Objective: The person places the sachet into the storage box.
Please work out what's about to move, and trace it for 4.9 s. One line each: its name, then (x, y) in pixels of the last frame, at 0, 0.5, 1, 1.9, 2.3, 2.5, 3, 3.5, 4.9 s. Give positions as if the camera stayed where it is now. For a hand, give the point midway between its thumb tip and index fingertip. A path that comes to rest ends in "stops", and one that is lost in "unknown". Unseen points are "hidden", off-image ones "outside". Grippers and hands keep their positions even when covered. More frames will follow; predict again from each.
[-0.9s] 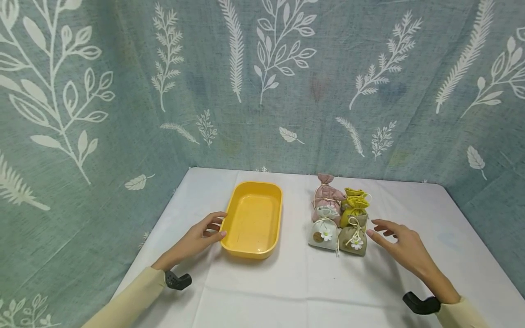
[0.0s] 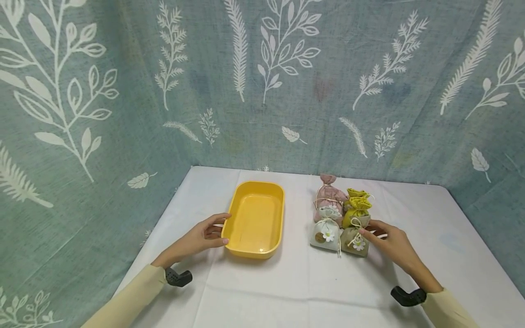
brown sachet with white flower: (355, 240) (355, 240) (354, 241) (360, 228) (356, 223) (348, 217) (327, 205) (301, 197) (259, 190)
right hand: (351, 225) (346, 230) (348, 233) (355, 226) (350, 219) (343, 213) (323, 202) (298, 196) (249, 188)

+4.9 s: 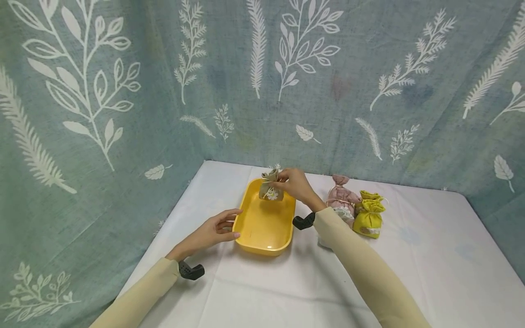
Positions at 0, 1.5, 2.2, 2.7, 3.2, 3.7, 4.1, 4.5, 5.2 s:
white sachet with white flower: (341, 213) (341, 213) (341, 213) (341, 213) (341, 213) (341, 213) (338, 237) stops
right hand: (262, 185) (310, 192) (331, 208) (337, 217) (341, 223) (337, 223) (330, 228) (333, 235) (330, 233)

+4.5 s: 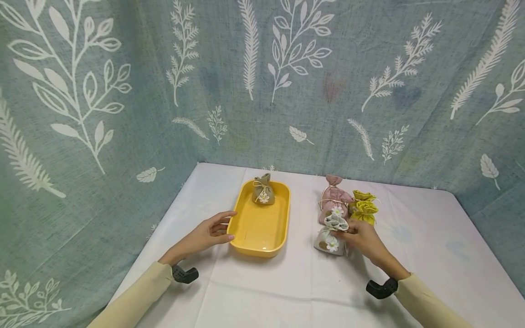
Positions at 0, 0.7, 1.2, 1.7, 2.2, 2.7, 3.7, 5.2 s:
white sachet with white flower: (331, 237) (330, 234) (326, 227) (317, 217) (304, 209) (297, 199) (280, 193) (282, 201)
right hand: (327, 235) (324, 233) (322, 227) (310, 214) (300, 209) (288, 197) (273, 188) (323, 201)

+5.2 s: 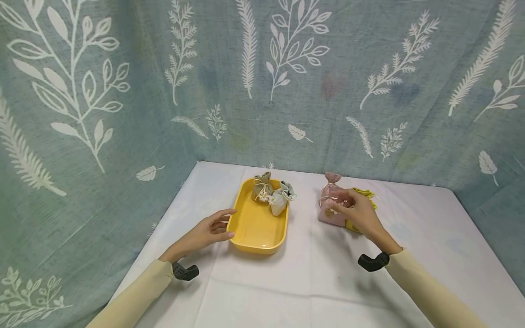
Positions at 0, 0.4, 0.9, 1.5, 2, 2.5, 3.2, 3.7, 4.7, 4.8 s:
yellow sachet with white flower: (354, 225) (354, 225) (354, 225) (354, 225) (364, 217) (365, 217) (365, 218) (361, 217) (351, 215) (350, 215)
right hand: (321, 199) (336, 202) (355, 206) (360, 210) (356, 214) (357, 221) (356, 222) (353, 220) (340, 215) (338, 214)

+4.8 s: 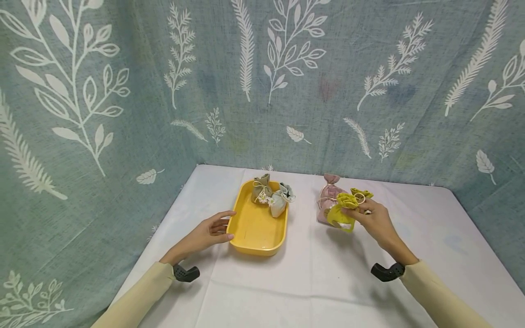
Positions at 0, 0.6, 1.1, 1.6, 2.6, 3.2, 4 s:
yellow sachet with white flower: (343, 212) (332, 209) (319, 205) (305, 201) (274, 200) (259, 199) (253, 198)
right hand: (337, 214) (329, 208) (313, 203) (304, 204) (269, 202) (257, 202) (250, 200)

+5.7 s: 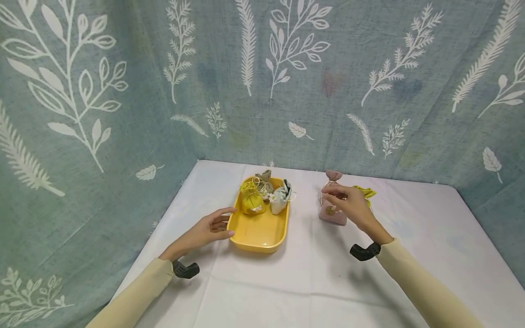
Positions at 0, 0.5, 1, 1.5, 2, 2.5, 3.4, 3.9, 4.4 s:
yellow sachet with white flower: (365, 195) (365, 195) (365, 195) (365, 195) (361, 202) (360, 202) (368, 206) (363, 208) (353, 206)
right hand: (313, 193) (339, 201) (345, 204) (341, 202) (356, 201) (352, 201) (360, 202) (358, 208) (349, 206)

